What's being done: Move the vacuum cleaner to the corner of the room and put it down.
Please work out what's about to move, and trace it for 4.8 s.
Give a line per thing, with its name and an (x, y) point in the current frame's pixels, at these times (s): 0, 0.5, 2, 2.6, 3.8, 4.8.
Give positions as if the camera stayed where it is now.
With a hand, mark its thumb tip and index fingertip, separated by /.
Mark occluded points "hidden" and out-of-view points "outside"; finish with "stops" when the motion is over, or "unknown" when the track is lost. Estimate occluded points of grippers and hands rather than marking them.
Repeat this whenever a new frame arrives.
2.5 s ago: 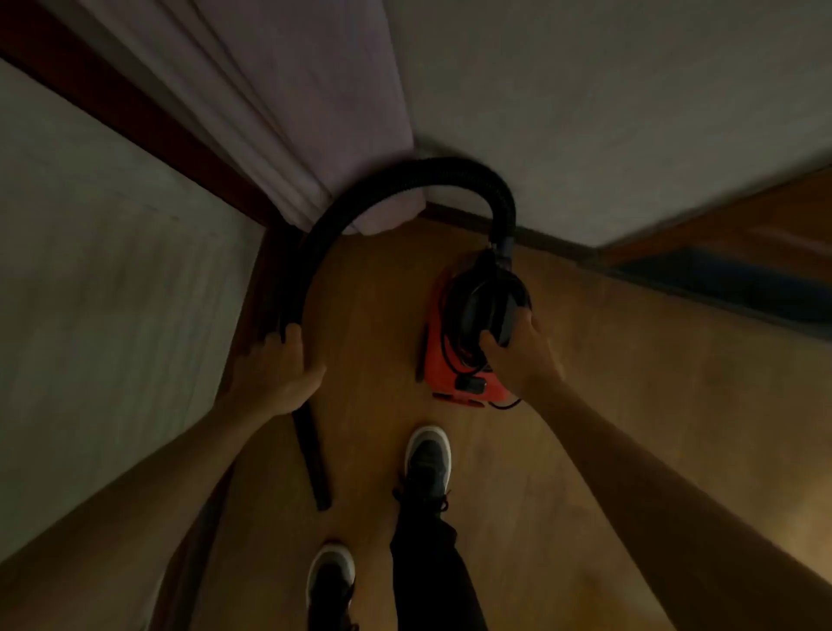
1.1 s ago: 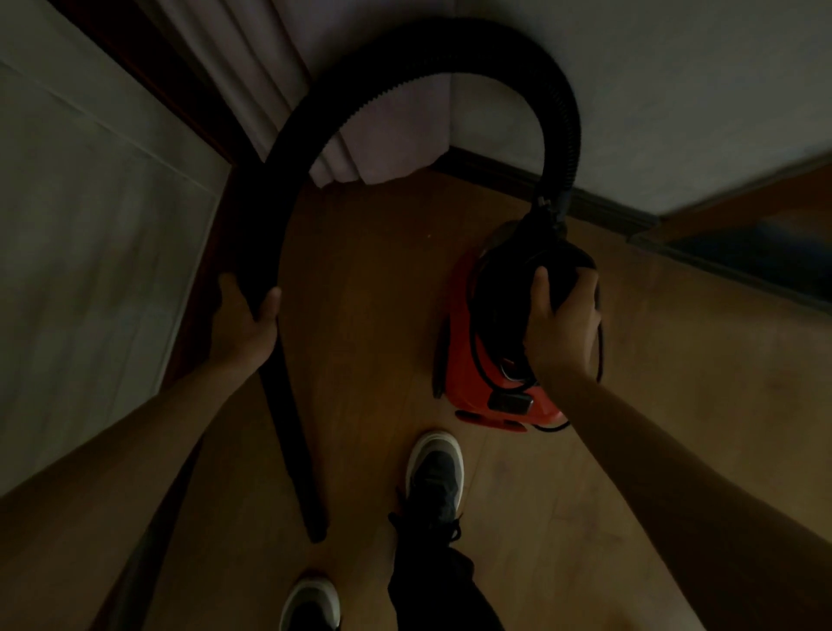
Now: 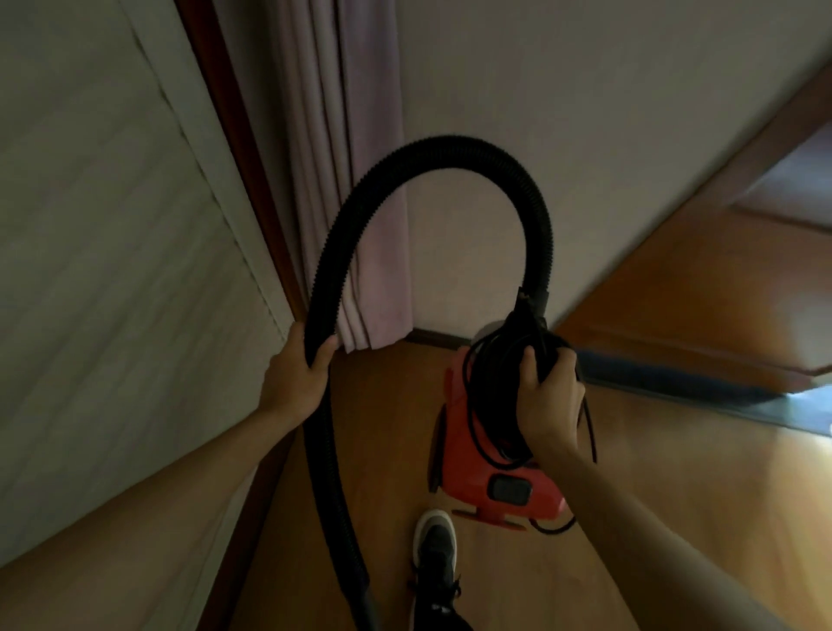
red and black vacuum cleaner: (501, 423) outside hidden hidden hidden hidden
black ribbed vacuum hose: (338, 247) outside hidden hidden hidden hidden
left hand: (334, 332)/(327, 334) (508, 108)/(487, 120) unknown
right hand: (535, 346)/(538, 358) outside unknown

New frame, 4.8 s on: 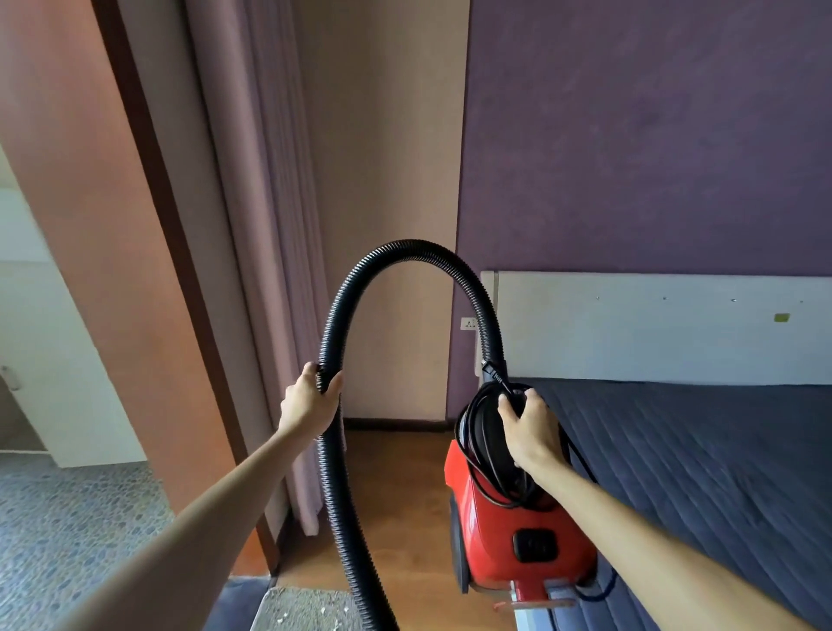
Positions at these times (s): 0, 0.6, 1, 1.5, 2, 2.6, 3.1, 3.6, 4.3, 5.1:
red and black vacuum cleaner: (517, 502) (499, 408) (487, 372) (455, 353) (418, 344) (385, 358) (387, 396) (383, 440) (376, 482) (372, 494)
black ribbed vacuum hose: (335, 332) (368, 290) (373, 276) (358, 273) (327, 282) (307, 330) (307, 390) (303, 451) (300, 501) (300, 515)
black power plug with cord: (494, 373) (476, 315) (463, 298) (431, 292) (391, 295) (352, 323) (348, 370) (345, 418) (341, 461) (341, 471)
left hand: (338, 373)/(323, 375) (369, 325)/(356, 332) (376, 307)/(365, 315) (362, 301)/(353, 309) (337, 312)/(332, 315) (332, 356)/(327, 360) (338, 403)/(333, 411) (330, 459)/(325, 468) (327, 509)/(324, 519) (327, 523)/(318, 535)
right hand: (502, 393)/(512, 410) (483, 327)/(490, 337) (471, 307)/(475, 315) (437, 298)/(443, 302) (401, 300)/(404, 302) (368, 326)/(369, 328) (364, 369)/(364, 370) (359, 417)/(359, 417) (355, 462)/(358, 461) (354, 473)/(356, 473)

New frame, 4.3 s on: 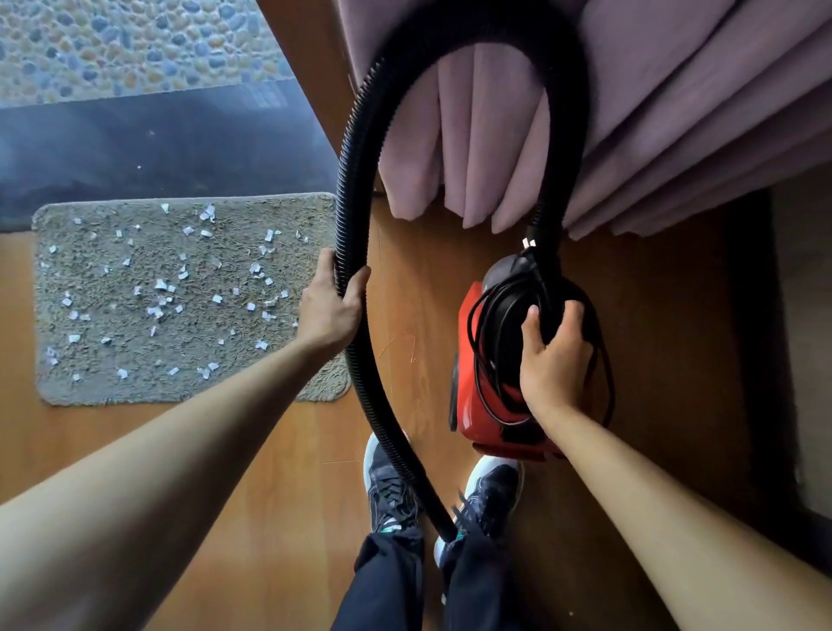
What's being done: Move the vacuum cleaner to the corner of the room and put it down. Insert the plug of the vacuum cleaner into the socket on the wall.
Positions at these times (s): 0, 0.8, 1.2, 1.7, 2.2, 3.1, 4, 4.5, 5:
red and black vacuum cleaner: (515, 364) (508, 344) (515, 344) (524, 351) stops
black ribbed vacuum hose: (358, 176) (388, 192) (380, 198) (367, 206) (447, 176) stops
left hand: (366, 267)/(349, 264) (390, 267)/(370, 255) (382, 277)/(356, 268) (378, 280)/(332, 241) (414, 192)/(372, 125) outside (535, 344)/(562, 272) (515, 398)/(516, 357) (499, 403)/(504, 372)
right hand: (536, 305)/(551, 310) (528, 297)/(539, 301) (537, 301)/(552, 307) (523, 308)/(559, 280) (612, 185)/(664, 112) outside (658, 355)/(726, 340) (587, 353)/(628, 344) (534, 308)/(565, 297)

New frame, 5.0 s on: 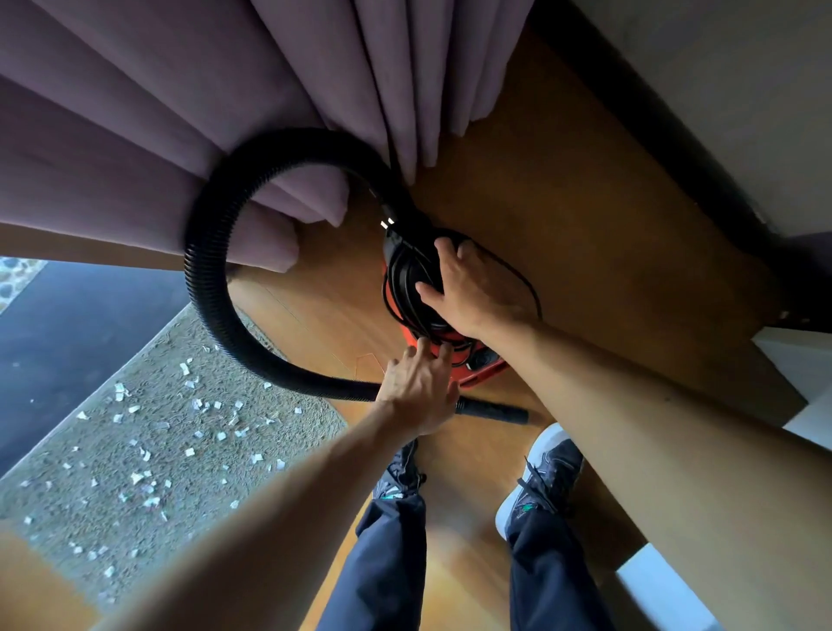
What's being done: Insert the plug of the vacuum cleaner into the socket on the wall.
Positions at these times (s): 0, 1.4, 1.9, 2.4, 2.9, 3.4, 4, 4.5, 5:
black power plug with cord: (393, 233) (488, 111) outside hidden hidden hidden hidden hidden hidden
left hand: (457, 378)/(446, 345) (429, 340)/(426, 346) (511, 211)/(508, 219) outside outside outside outside outside outside
right hand: (418, 280)/(440, 245) (478, 115)/(489, 110) outside unknown

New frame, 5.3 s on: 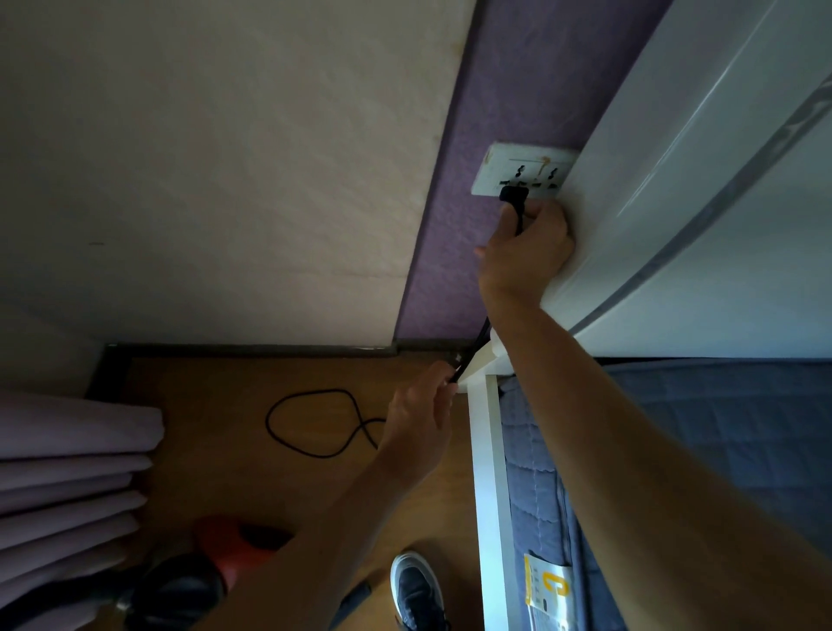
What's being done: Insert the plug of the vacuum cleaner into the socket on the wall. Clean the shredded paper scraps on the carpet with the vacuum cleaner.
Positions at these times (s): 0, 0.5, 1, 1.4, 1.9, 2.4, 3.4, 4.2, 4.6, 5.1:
left hand: (449, 378)/(456, 387) (446, 374)/(451, 388) (444, 376)/(451, 388) (450, 368)/(458, 376) (455, 365)/(459, 367) (394, 337)/(372, 283) unknown
right hand: (508, 207)/(509, 213) (509, 206)/(507, 211) (509, 212)/(505, 212) (516, 201)/(518, 198) (522, 195)/(523, 196) (461, 277)/(507, 207) outside/(123, 472) outside outside outside

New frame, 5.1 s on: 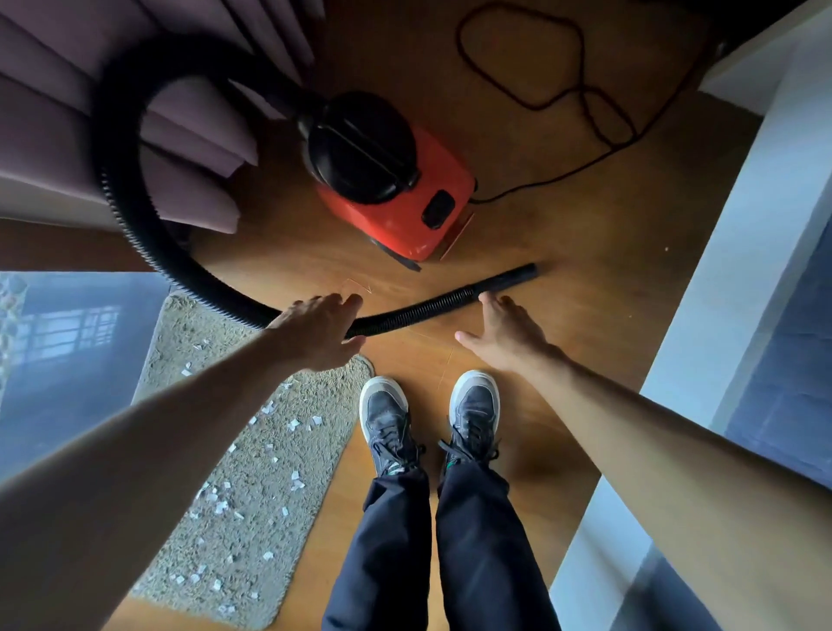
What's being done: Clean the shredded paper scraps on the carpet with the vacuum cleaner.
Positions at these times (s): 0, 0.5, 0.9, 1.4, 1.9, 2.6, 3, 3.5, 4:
black ribbed vacuum hose: (127, 202) (127, 202) (236, 303) (190, 279) outside outside (110, 412) (201, 507) (242, 534)
left hand: (365, 337)/(355, 305) (384, 327)/(377, 300) (378, 332)/(376, 311) (397, 359)/(397, 332) (390, 360)/(382, 319) (299, 356)/(295, 330) (266, 370)/(260, 335) (265, 433)/(245, 415) (298, 450)/(231, 463)
right hand: (455, 331)/(484, 296) (438, 313)/(461, 319) (433, 296)/(439, 312) (467, 303)/(475, 311) (449, 248)/(445, 233) (149, 296)/(82, 238) (118, 374)/(44, 329) (176, 453)/(128, 440) (236, 448)/(219, 429)

